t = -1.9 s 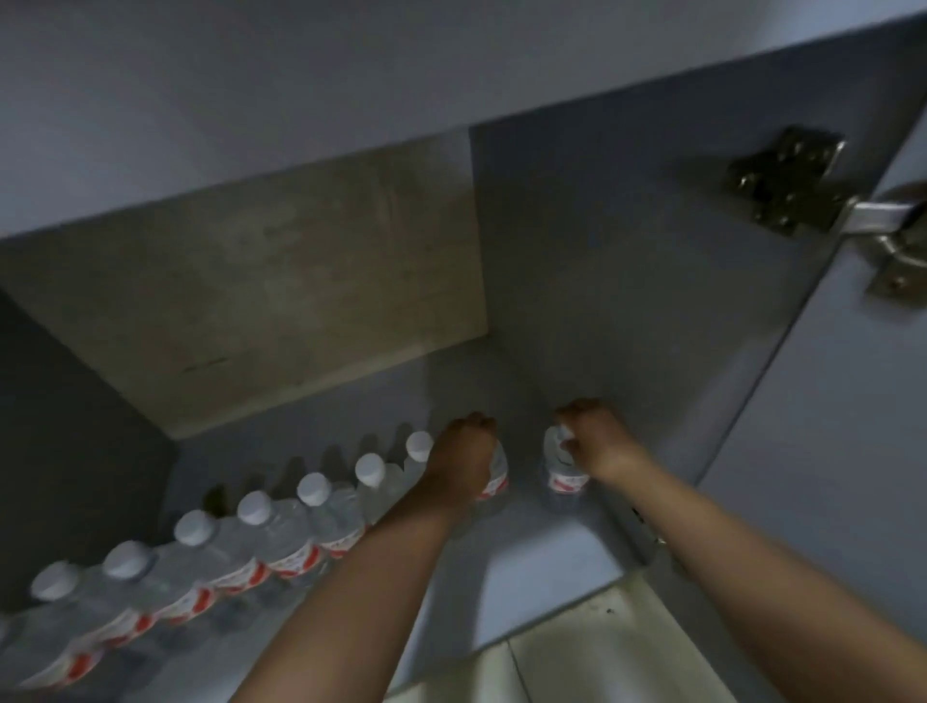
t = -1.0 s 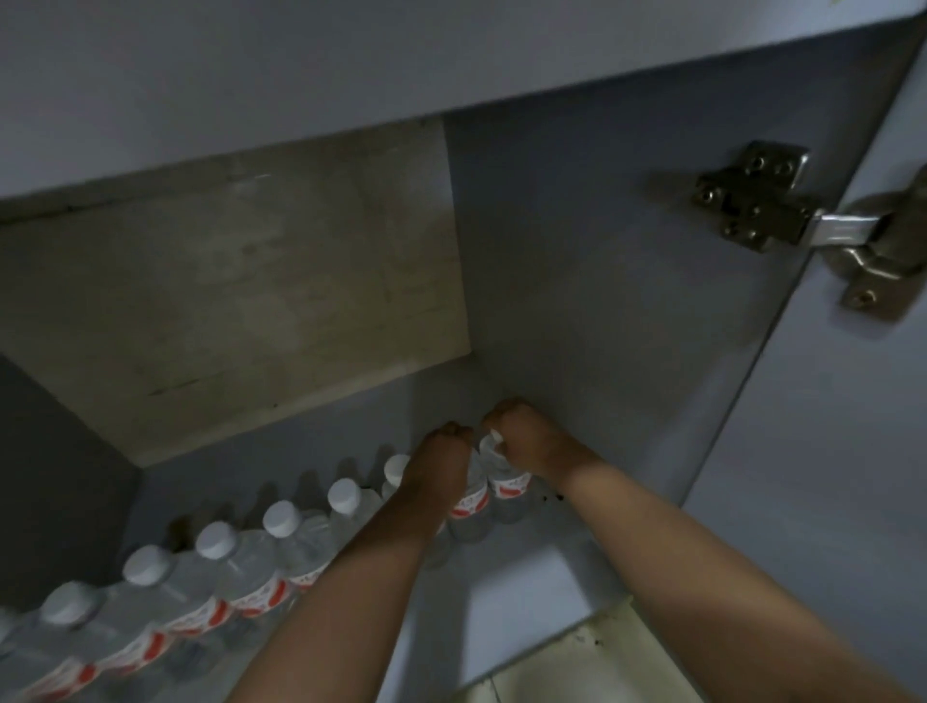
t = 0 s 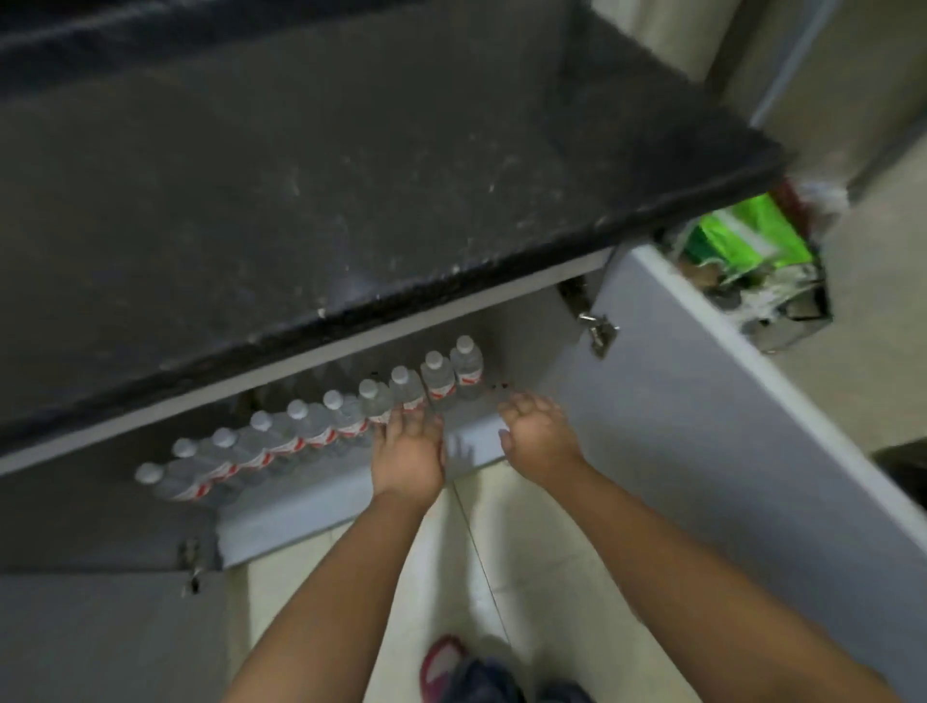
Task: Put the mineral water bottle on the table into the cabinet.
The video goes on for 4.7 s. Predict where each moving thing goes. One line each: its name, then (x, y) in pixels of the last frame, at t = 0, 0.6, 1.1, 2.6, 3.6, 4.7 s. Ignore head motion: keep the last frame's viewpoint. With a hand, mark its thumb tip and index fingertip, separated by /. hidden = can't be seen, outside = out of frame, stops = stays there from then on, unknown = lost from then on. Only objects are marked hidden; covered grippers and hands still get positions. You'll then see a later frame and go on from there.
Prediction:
white-capped water bottle: hidden outside outside outside hidden (408, 483)
white-capped water bottle: hidden outside outside outside hidden (452, 464)
left hand: (438, 439)/(436, 403) outside/(10, 444) unknown
right hand: (503, 427)/(499, 395) (319, 590)/(367, 364) unknown

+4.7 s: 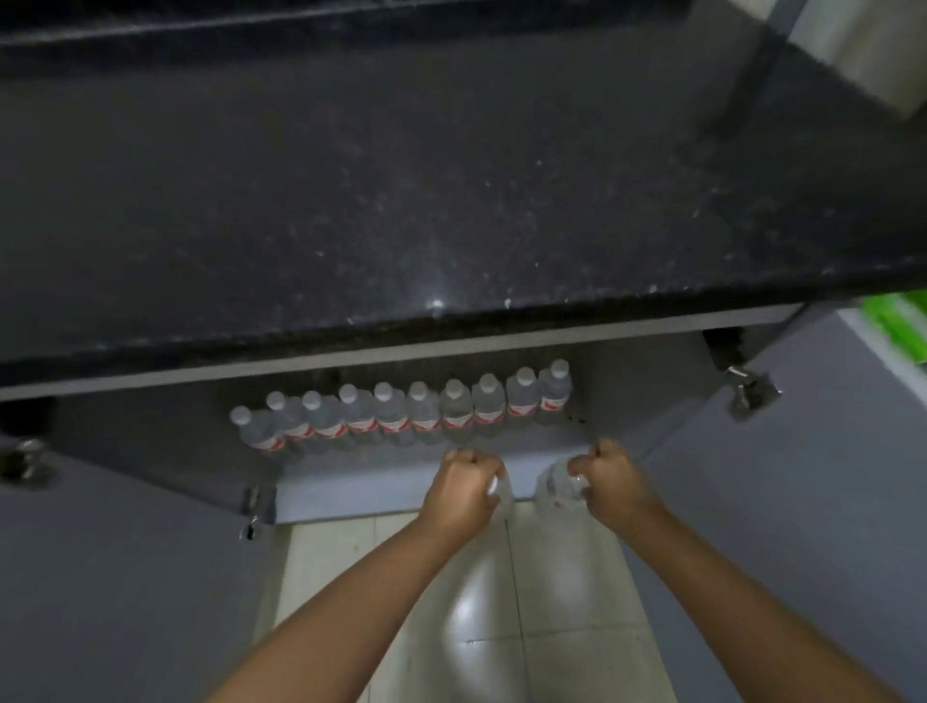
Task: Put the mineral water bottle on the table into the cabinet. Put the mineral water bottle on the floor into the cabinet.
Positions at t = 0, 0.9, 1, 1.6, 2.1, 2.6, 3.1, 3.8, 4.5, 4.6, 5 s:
white-capped water bottle: (497, 493) (537, 438) (536, 436) (531, 424) stops
white-capped water bottle: (562, 488) (563, 435) (565, 434) (564, 425) stops
left hand: (493, 488)/(499, 464) (545, 409)/(540, 399) (543, 412)/(539, 400) (526, 430)/(528, 402) outside/(270, 692) unknown
right hand: (585, 485)/(566, 471) (567, 410)/(555, 396) (565, 408)/(557, 393) (568, 420)/(561, 386) (328, 678)/(319, 604) unknown

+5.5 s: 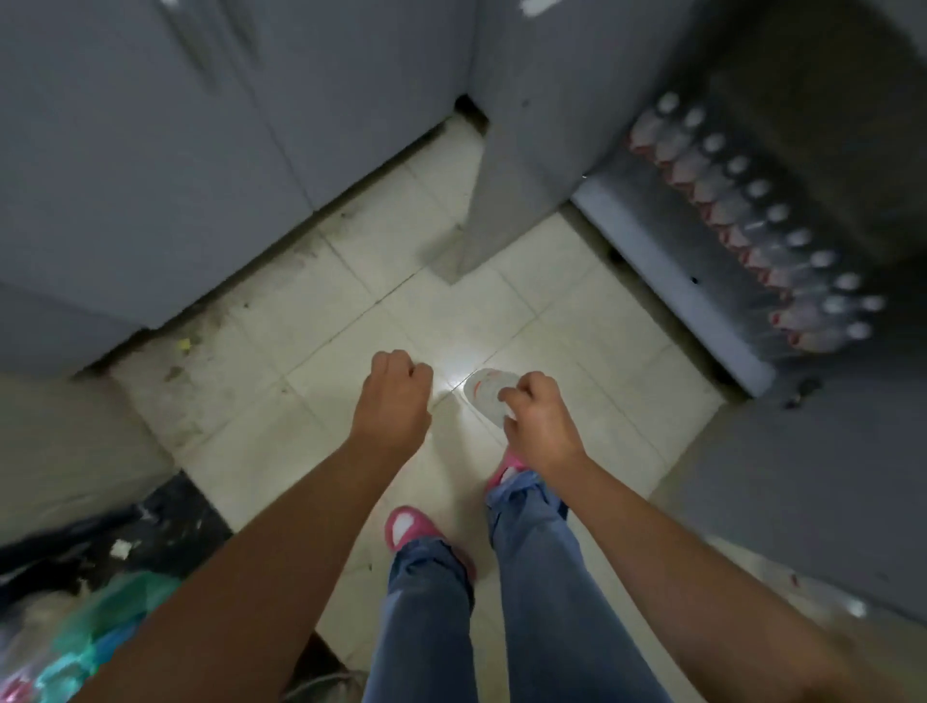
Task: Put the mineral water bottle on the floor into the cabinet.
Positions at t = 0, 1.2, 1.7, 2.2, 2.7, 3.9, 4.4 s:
white-capped water bottle: hidden (740, 288) (731, 284) (733, 287) (725, 278) (760, 291) (769, 286)
white-capped water bottle: (492, 396) (763, 320) (758, 318) (759, 318) (754, 321) (773, 307) (781, 303)
left hand: (401, 399)/(412, 376) (755, 284)/(757, 273) (755, 275)/(770, 261) (748, 277)/(765, 268) (766, 267)/(738, 256) (787, 280)/(793, 269) (786, 262)/(805, 246)
right hand: (518, 412)/(502, 386) (781, 316)/(789, 310) (783, 299)/(790, 302) (777, 305)/(792, 299) (787, 320)/(773, 304) (801, 295)/(809, 280) (805, 290)/(829, 269)

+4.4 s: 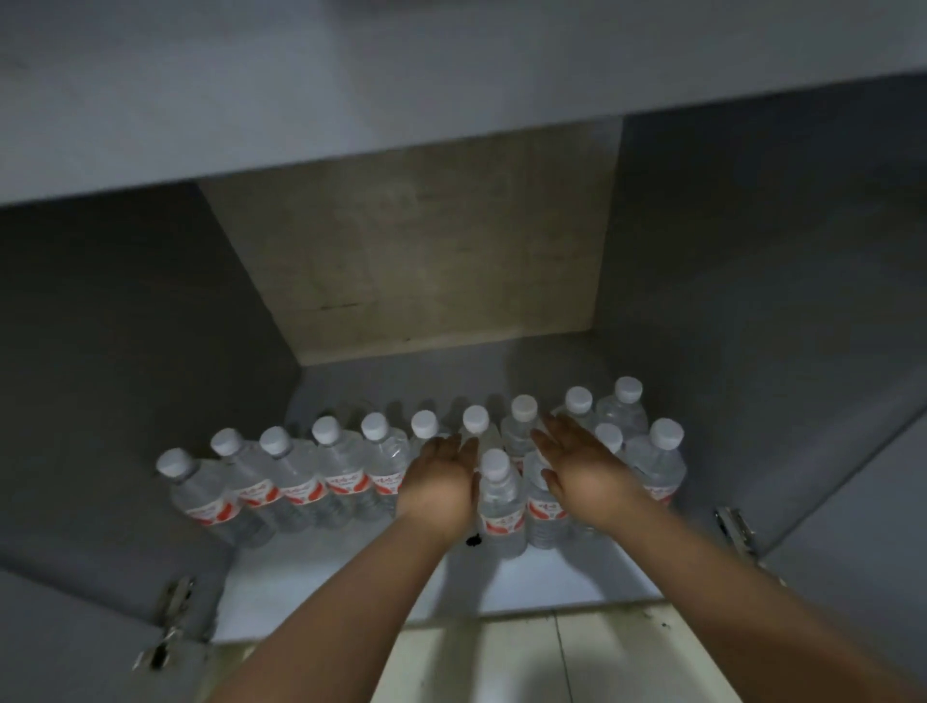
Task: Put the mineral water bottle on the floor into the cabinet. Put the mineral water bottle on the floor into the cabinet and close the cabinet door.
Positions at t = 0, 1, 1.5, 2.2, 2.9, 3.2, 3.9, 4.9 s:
white-capped water bottle: hidden hidden outside outside outside hidden hidden (473, 702)

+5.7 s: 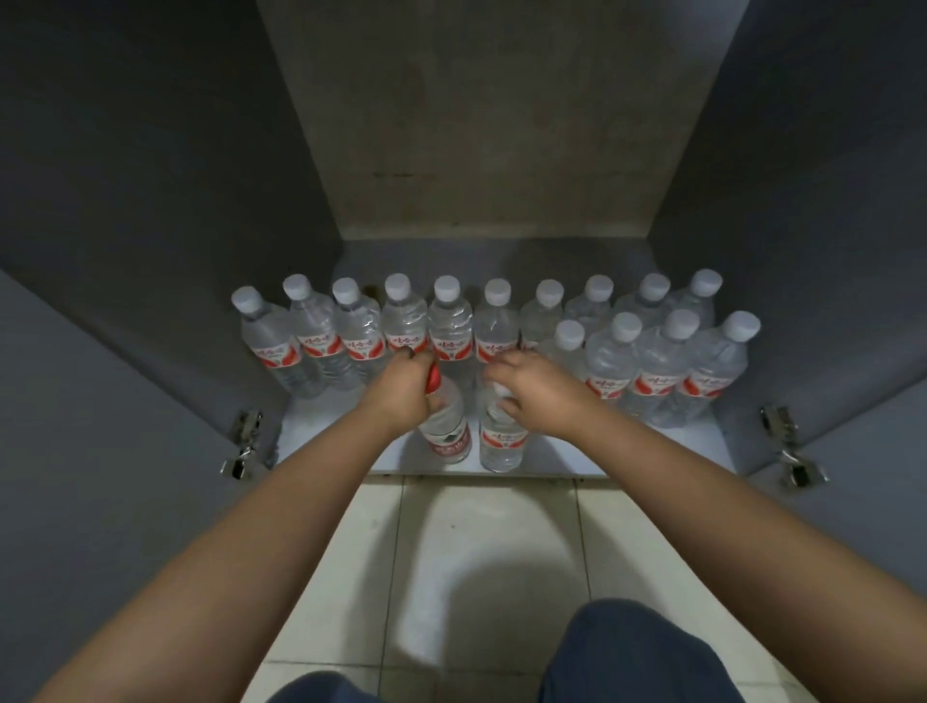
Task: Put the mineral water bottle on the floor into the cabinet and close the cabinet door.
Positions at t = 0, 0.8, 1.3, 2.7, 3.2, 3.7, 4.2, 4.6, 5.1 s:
red-capped water bottle: (445, 420) (447, 419) (459, 383) (459, 374) stops
white-capped water bottle: (503, 426) (506, 383) (504, 383) (507, 375) stops
gray cabinet door: (862, 507) (862, 507) (862, 507) (862, 507) (862, 507) outside outside outside outside
gray cabinet door: (94, 471) (94, 471) (94, 471) (94, 471) (94, 471) (94, 471) (94, 471) (94, 471) outside
left hand: (441, 397)/(431, 364) (437, 384)/(440, 365) (457, 341)/(466, 335) (401, 392)/(424, 336) (691, 520)/(630, 367) unknown
right hand: (495, 400)/(478, 370) (503, 346)/(496, 321) (505, 344)/(489, 304) (539, 355)/(521, 314) unknown

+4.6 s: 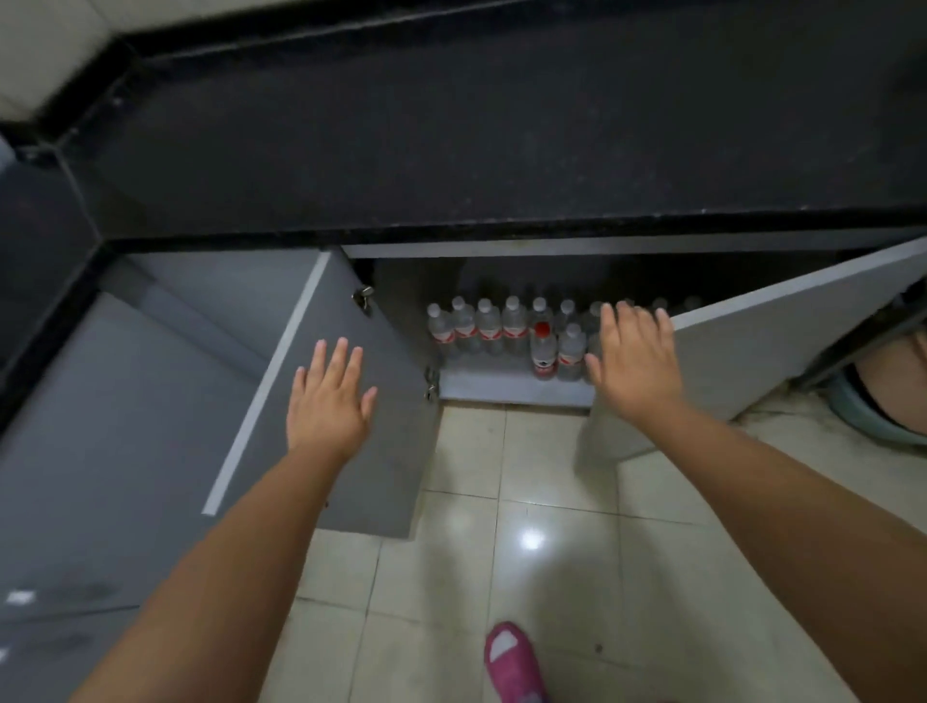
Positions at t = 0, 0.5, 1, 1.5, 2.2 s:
gray cabinet door: (753, 348) (714, 342) (722, 332) (735, 290) (735, 266)
gray cabinet door: (340, 420) (317, 401) (391, 361) (474, 302) (469, 279)
left hand: (368, 380)/(349, 339) (327, 377)/(309, 341) (453, 354)/(447, 304) (549, 249)/(526, 239) (548, 188)/(525, 159)
right hand: (585, 351)/(606, 298) (580, 325)/(608, 276) (577, 316)/(590, 265) (644, 299)/(649, 257) (631, 204)/(661, 221)

